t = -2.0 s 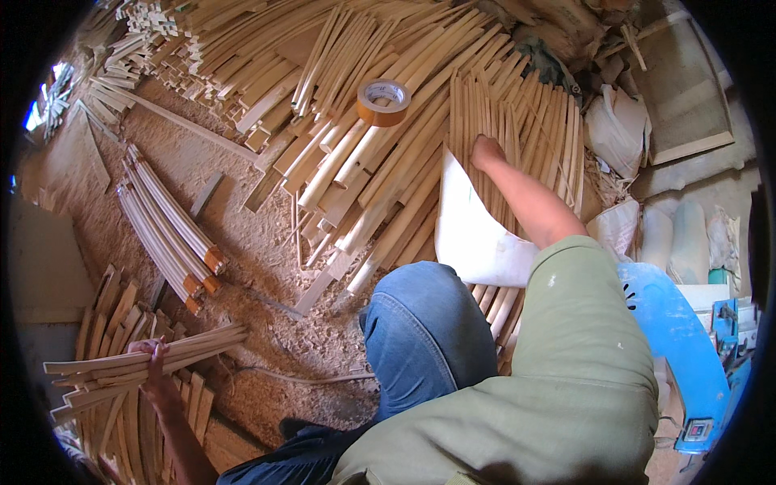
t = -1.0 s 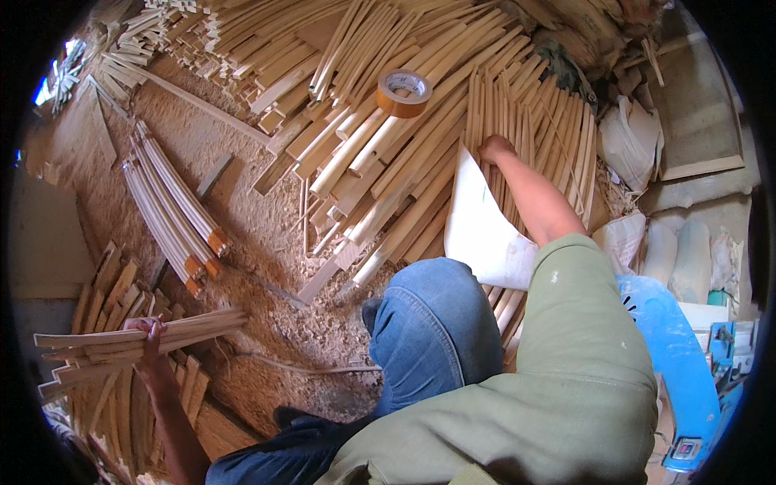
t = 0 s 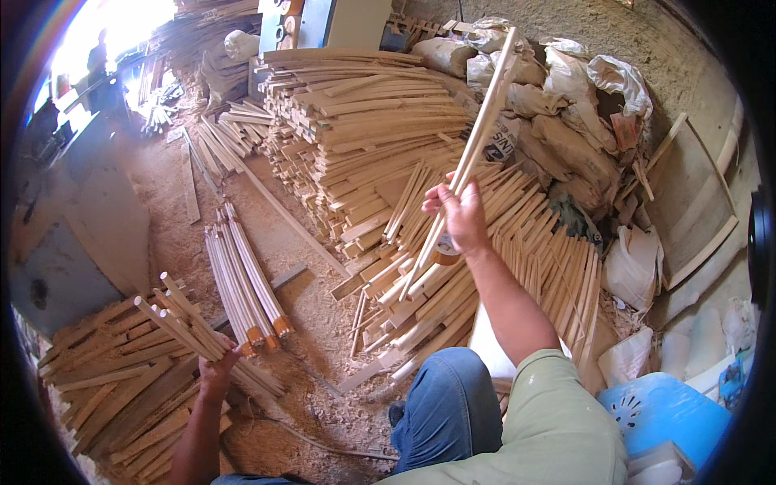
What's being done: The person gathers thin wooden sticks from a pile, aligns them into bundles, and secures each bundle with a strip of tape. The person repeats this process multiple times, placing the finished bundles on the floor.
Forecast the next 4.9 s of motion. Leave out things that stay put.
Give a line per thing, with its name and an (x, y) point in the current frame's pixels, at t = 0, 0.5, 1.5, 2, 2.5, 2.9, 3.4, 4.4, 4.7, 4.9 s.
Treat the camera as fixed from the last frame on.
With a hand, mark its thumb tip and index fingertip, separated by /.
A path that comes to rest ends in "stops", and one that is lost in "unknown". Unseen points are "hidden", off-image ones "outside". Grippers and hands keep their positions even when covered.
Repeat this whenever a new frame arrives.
bundle of wooden sticks: (211, 347) (203, 349) (205, 351) (206, 353) (209, 352) (206, 353) (210, 348) (216, 341) (216, 324) (216, 322)
handful of thin wooden sticks: (464, 170) (537, 192) (513, 272) (503, 274) (505, 272) (505, 271) (505, 269) (552, 134) (287, 214) (252, 271)
left hand: (238, 350)/(227, 345) (228, 352)/(218, 348) (224, 350)/(215, 345) (226, 351)/(216, 346) (225, 351)/(217, 345) (224, 350)/(216, 345) (226, 347)/(217, 342) (237, 340)/(229, 334) (244, 330)/(241, 333) (242, 327)/(241, 333)
right hand: (443, 183)/(446, 175) (536, 175)/(531, 180) (507, 275)/(505, 277) (501, 273)/(500, 274) (499, 270)/(499, 272) (499, 268)/(501, 271) (498, 264)/(499, 267) (553, 90)/(550, 93) (297, 144)/(295, 144) (239, 288)/(242, 284)

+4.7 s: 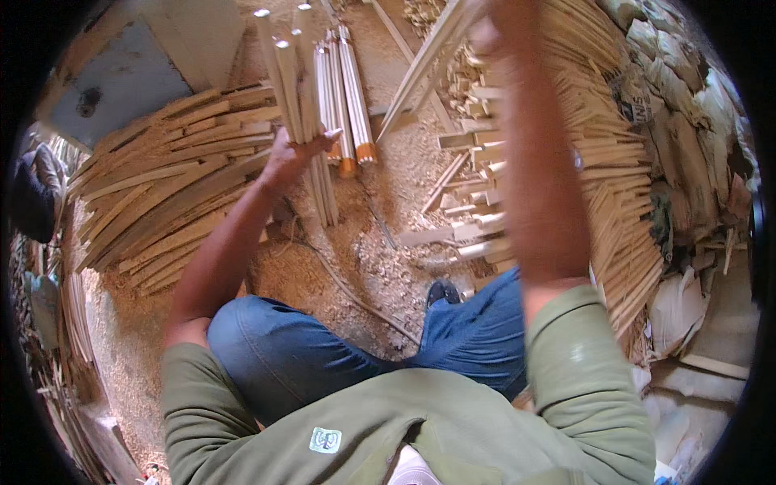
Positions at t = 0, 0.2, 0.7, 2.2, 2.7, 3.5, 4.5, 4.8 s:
bundle of wooden sticks: (302, 121) (303, 118) (306, 125) (231, 151) (239, 146) (249, 151) (253, 107) (250, 106)
handful of thin wooden sticks: (446, 30) (374, 75) (328, 131) hidden hidden hidden hidden hidden
thin wooden stick: hidden hidden hidden hidden (397, 149) (543, 99) hidden hidden
left hand: (333, 136)/(327, 140) (333, 131)/(326, 139) (335, 152)/(331, 142) (279, 165)/(269, 141) (275, 153)/(266, 139) (275, 149)/(263, 140) (293, 100)/(286, 95) (226, 9)/(241, 12)
right hand: outside (351, 87)/(354, 86) (318, 156)/(318, 135) (278, 189)/(287, 156) (347, 179)/(349, 182) (543, 107)/(542, 112) (276, 199)/(280, 167) (271, 213)/(262, 187)

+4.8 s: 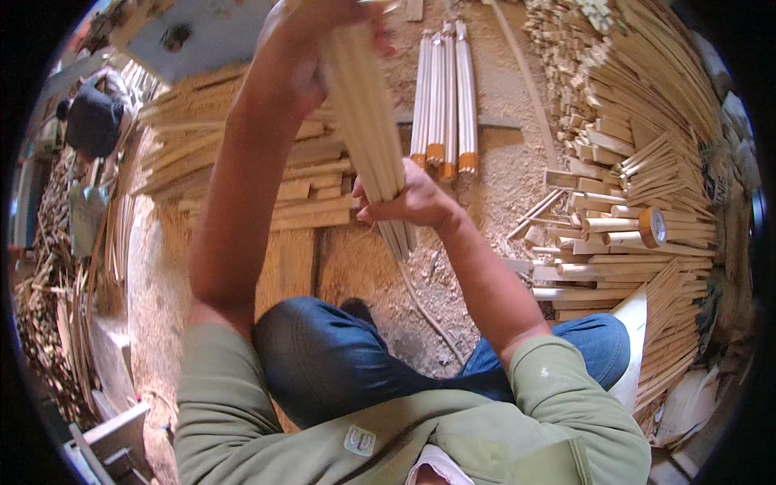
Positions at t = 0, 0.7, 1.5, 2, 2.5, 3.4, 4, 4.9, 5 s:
bundle of wooden sticks: (361, 103) (423, 134) (333, 103) (329, 108) (309, 64) (335, 34) (389, 16) (384, 22) (381, 20)
left hand: outside (444, 154)/(435, 147) (332, 58)/(342, 67) (322, 32)/(332, 33) (299, 19)/(306, 23) outside outside outside outside
right hand: (358, 217)/(353, 186) (396, 201)/(403, 187) (348, 211)/(347, 202) (342, 189)/(336, 188) (467, 163)/(411, 143) (660, 340)/(656, 344) (647, 316)/(656, 307) (653, 307)/(649, 309) (653, 305)/(649, 311)

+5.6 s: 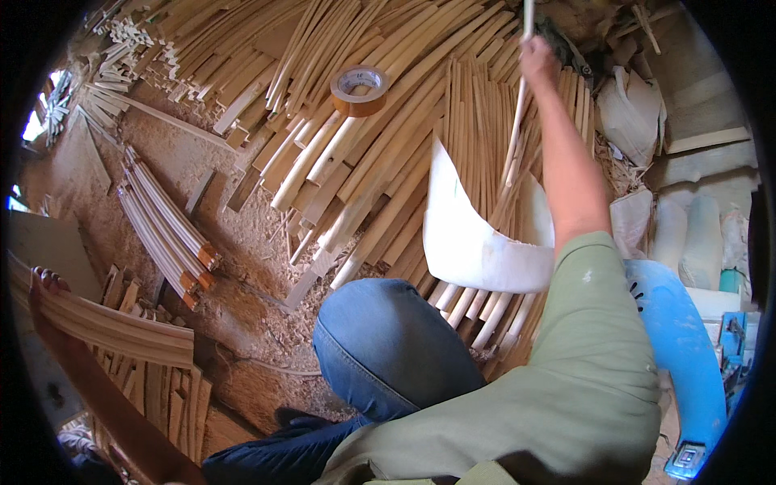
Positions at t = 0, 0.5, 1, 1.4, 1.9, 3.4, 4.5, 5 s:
bundle of wooden sticks: (75, 315) (86, 275) (66, 312) (98, 329) (100, 352) (160, 298) (72, 391) hidden
thin wooden stick: (525, 73) outside (64, 291) (98, 321) hidden hidden hidden hidden
left hand: (38, 282)/(41, 270) (62, 264)/(75, 256) (47, 313)/(68, 295) (55, 326)/(73, 313) (60, 333)/(71, 324) (186, 326)/(174, 314) (64, 389)/(64, 379) unknown

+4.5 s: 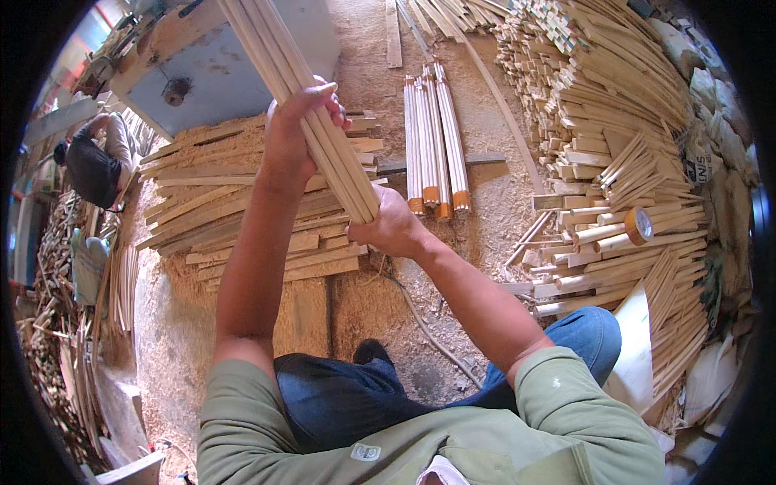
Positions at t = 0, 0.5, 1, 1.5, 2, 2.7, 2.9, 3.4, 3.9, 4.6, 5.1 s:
bundle of wooden sticks: (303, 103) (286, 66) (360, 217) (351, 217) (337, 206) (236, 226) (231, 247) stops
roll of brown packing tape: (638, 226) (638, 226) (638, 226) (638, 225) (607, 181) (317, 299) (313, 309) (304, 315) stops
left hand: (323, 87)/(326, 86) (337, 99)/(301, 38) (405, 222)/(413, 210) (387, 219)/(390, 208) (388, 201)/(390, 187) (303, 200)/(304, 184) (301, 229)/(301, 215) (311, 225)/(306, 218) (308, 233)/(305, 219) stops
right hand: (350, 231)/(347, 206) (392, 163)/(392, 142) (448, 249)/(448, 223) (647, 199)/(650, 196) (615, 194)/(621, 166) (345, 320)/(321, 264) (341, 335)/(317, 278) (299, 340)/(274, 294) (302, 332)/(284, 308) (302, 331)/(291, 306) (308, 332)/(295, 327)

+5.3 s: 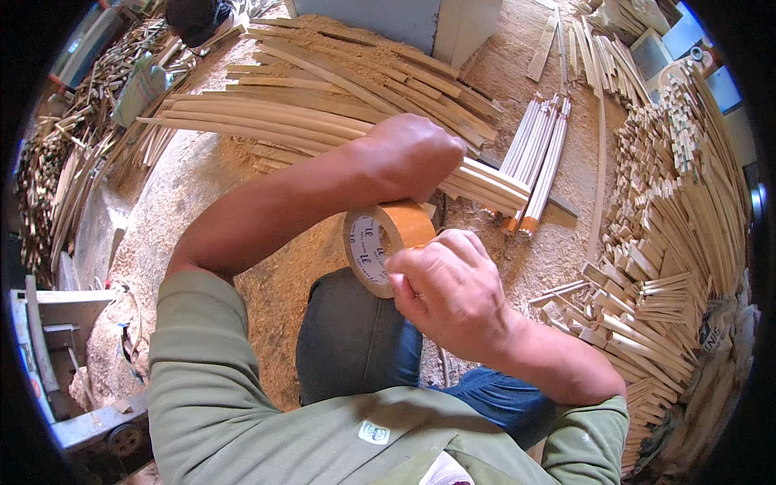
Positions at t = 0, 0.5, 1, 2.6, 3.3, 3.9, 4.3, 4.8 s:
bundle of wooden sticks: (339, 135) (344, 136) (345, 136) (344, 129) (360, 152) (383, 163) (368, 159) (337, 147)
roll of brown packing tape: (388, 247) (386, 249) (387, 249) (383, 252) (404, 244) (426, 230) (422, 237) (393, 243)
left hand: (422, 176)/(428, 168) (425, 176)/(432, 162) (428, 178)/(434, 165) (440, 165)/(446, 148) (429, 167)/(433, 155) (438, 191)/(445, 174) (439, 199)/(438, 190) (438, 206)/(443, 193)
right hand: (398, 283)/(401, 259) (406, 276)/(418, 250) (408, 274)/(418, 261) (407, 282)/(404, 264) (396, 278)/(400, 256) (404, 284)/(411, 274) (414, 277)/(413, 265) (426, 271)/(413, 251)

